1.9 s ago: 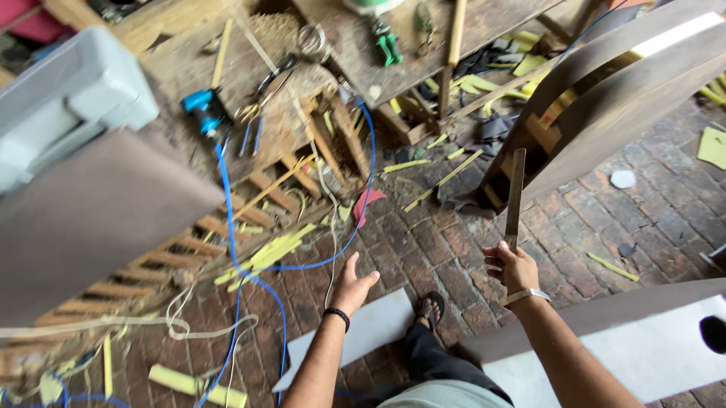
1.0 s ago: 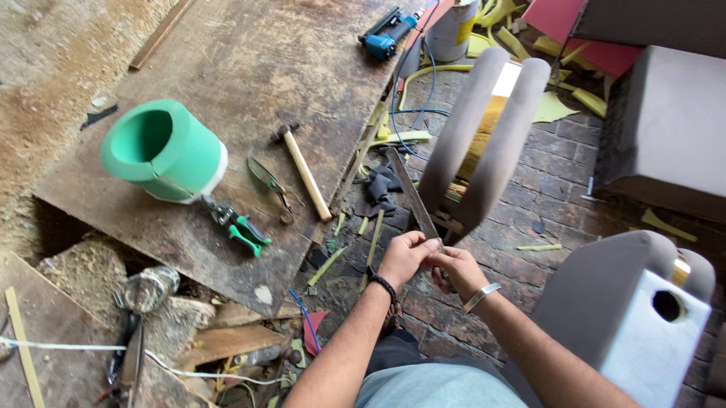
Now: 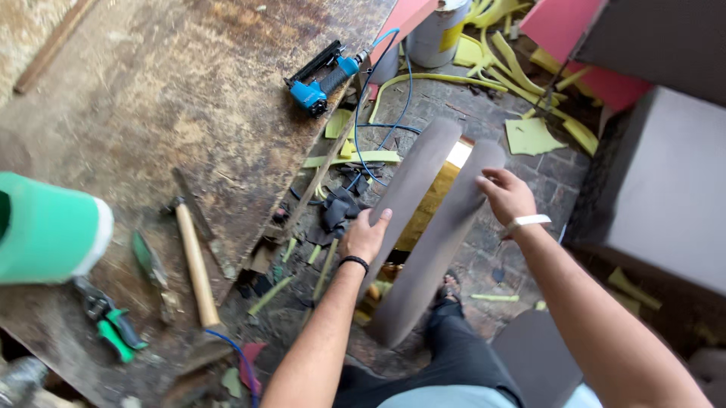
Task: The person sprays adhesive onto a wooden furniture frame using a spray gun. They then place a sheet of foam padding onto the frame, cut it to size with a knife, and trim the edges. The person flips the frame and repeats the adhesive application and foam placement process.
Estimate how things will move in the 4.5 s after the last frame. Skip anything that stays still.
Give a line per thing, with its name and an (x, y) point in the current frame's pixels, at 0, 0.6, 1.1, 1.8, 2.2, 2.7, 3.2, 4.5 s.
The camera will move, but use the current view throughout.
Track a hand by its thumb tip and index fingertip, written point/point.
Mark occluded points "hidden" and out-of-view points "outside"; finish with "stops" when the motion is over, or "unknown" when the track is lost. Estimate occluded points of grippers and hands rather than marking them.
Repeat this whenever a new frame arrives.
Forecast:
grey upholstered armrest frame with gold strip: (425, 227) (394, 266) (372, 316) (412, 251) (438, 217) (429, 223) (420, 225) (403, 211)
left hand: (390, 208)/(370, 205) (318, 279)/(310, 288) (258, 379)/(265, 379) (311, 335)/(310, 327) (375, 313)/(364, 307) (374, 320)/(350, 320) (447, 244)/(436, 215) (413, 227)/(404, 201)
right hand: (479, 179)/(483, 169) (449, 191)/(457, 173) (402, 237)/(417, 249) (399, 243)/(424, 241) (389, 278)/(405, 262) (377, 302)/(375, 285) (456, 232)/(447, 207) (471, 193)/(444, 175)

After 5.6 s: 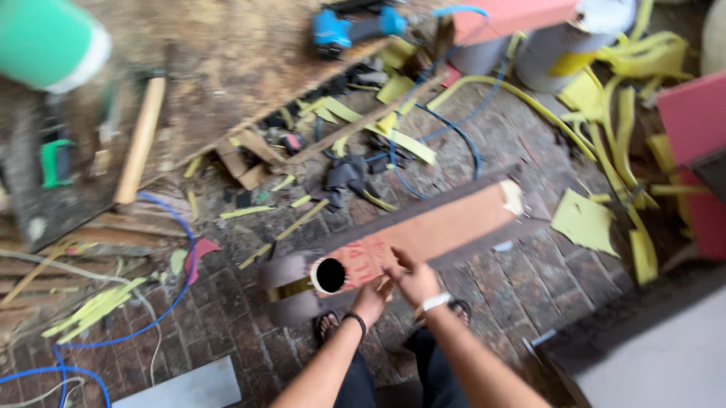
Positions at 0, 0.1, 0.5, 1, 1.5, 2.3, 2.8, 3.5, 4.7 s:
metal spray gun with cup: outside outside outside outside (27, 154) (52, 143) (377, 265) (475, 273) (605, 284)
blue air hose: (191, 249) (191, 249) (191, 249) (191, 249) (191, 249) (210, 303) (316, 340) (332, 328) (351, 313)
left hand: (398, 277)/(396, 273) (348, 272)/(375, 261) (156, 282)/(207, 254) (52, 247)/(105, 235) outside outside (194, 387)/(222, 367) (242, 334)/(244, 330) (339, 316)/(329, 310)
right hand: (382, 266)/(392, 243) (324, 292)/(336, 253) (129, 313)/(134, 261) (53, 230)/(56, 205) (4, 195)/(26, 172) outside/(29, 165) (288, 270)/(311, 269) (404, 287)/(417, 288) (544, 293)/(557, 291)

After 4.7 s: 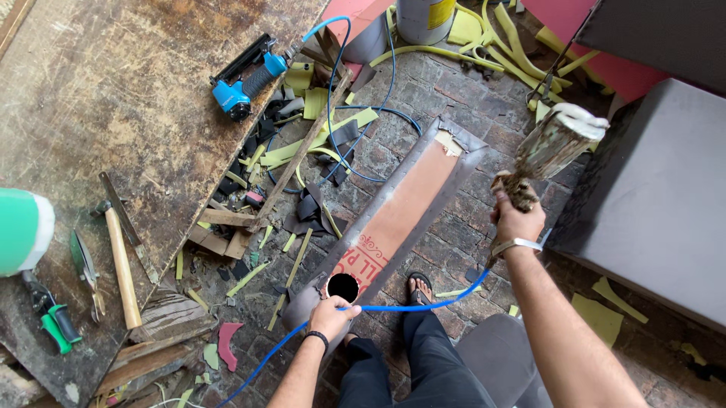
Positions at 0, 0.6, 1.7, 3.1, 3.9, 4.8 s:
metal spray gun with cup: (544, 161) (443, 284) (337, 316) (301, 276) (355, 297) (351, 319)
blue air hose: (380, 308) (351, 366) (326, 391) (331, 390) (350, 389) outside
left hand: (360, 309)/(350, 310) (320, 367)/(313, 349) outside/(271, 401) outside/(273, 404) (306, 407)/(297, 392) outside
right hand: (500, 193)/(510, 186) (426, 306)/(434, 290) (352, 328)/(363, 311) (328, 292)/(336, 277) (370, 316)/(376, 297) (364, 338)/(375, 319)

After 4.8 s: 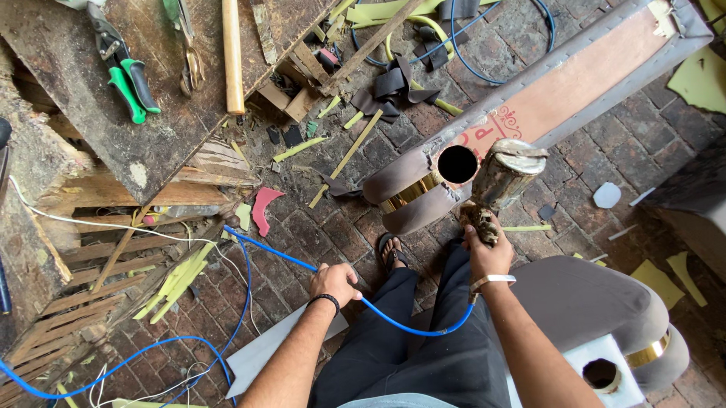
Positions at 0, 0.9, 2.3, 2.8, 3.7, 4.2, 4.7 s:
metal spray gun with cup: (499, 190) (593, 150) outside outside outside (654, 106) outside
blue air hose: (365, 301) (414, 277) (545, 212) (552, 207) (500, 231) (489, 252) (524, 219)
left hand: (359, 298)/(352, 281) (407, 274)/(397, 258) (518, 215)/(499, 202) (524, 212)/(504, 199) (479, 231)/(466, 212) (474, 251)/(461, 230) (497, 222)/(475, 211)
right hand: (469, 228)/(483, 212) (547, 195)/(562, 178) outside outside (685, 150)/(696, 131) (624, 170)/(638, 141) outside

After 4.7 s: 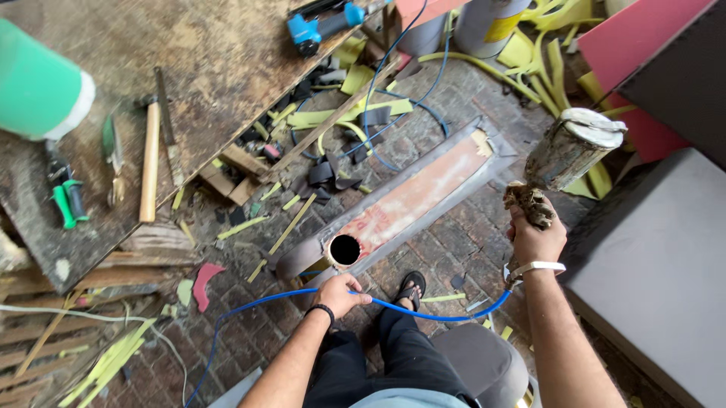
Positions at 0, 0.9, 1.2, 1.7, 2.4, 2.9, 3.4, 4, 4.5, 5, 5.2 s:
metal spray gun with cup: (558, 168) (486, 214) (440, 211) (403, 218) (382, 275) (319, 208) (28, 206) outside outside outside hidden
blue air hose: (377, 301) (359, 324) (343, 340) (329, 334) (310, 347) (242, 346) (113, 381) (112, 297) (101, 303) (151, 318) (151, 318)
left hand: (370, 302)/(357, 292) (356, 317)/(347, 300) (331, 336)/(322, 319) (304, 335)/(296, 319) (273, 357)/(269, 337) (305, 294)/(304, 265) (68, 268)/(63, 259) outside/(5, 222) (15, 222)/(8, 221) (137, 331)/(130, 323) (168, 386)/(155, 385)
right hand: (513, 206)/(526, 193) (461, 256)/(470, 241) (425, 254)/(434, 234) (389, 261)/(398, 243) (369, 305)/(380, 291) (306, 249)/(315, 234) (104, 283)/(108, 261) (139, 277)/(150, 262) (162, 281)/(167, 273) (207, 300)/(206, 291) (193, 329)/(192, 315)

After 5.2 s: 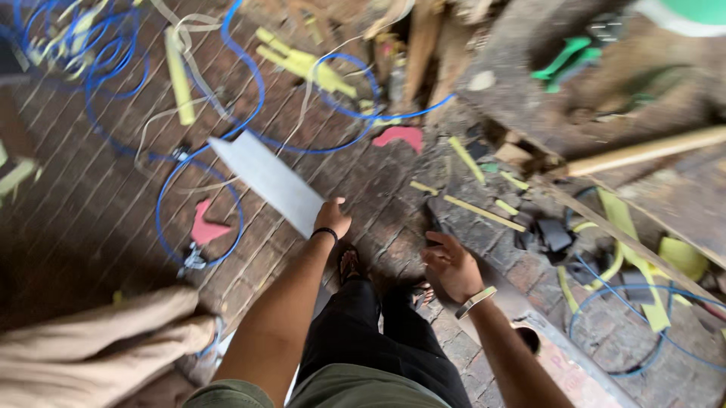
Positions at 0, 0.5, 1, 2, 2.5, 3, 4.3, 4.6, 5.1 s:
white foam sheet: (272, 184) (272, 184) (272, 184) (272, 184) (273, 198) (282, 202) outside outside outside
left hand: (347, 215)/(342, 196) (302, 249)/(299, 240) (314, 231)/(300, 226) (302, 251)/(286, 251) (290, 243)/(287, 242) (296, 249)/(294, 232) (519, 350)/(525, 348) (516, 369)/(515, 366) (491, 337)/(485, 326)
right hand: (426, 256)/(431, 238) (345, 243)/(349, 239) (311, 224)/(322, 207) (311, 236)/(317, 223) (302, 225)/(306, 220) (317, 232)/(318, 227) outside outside outside

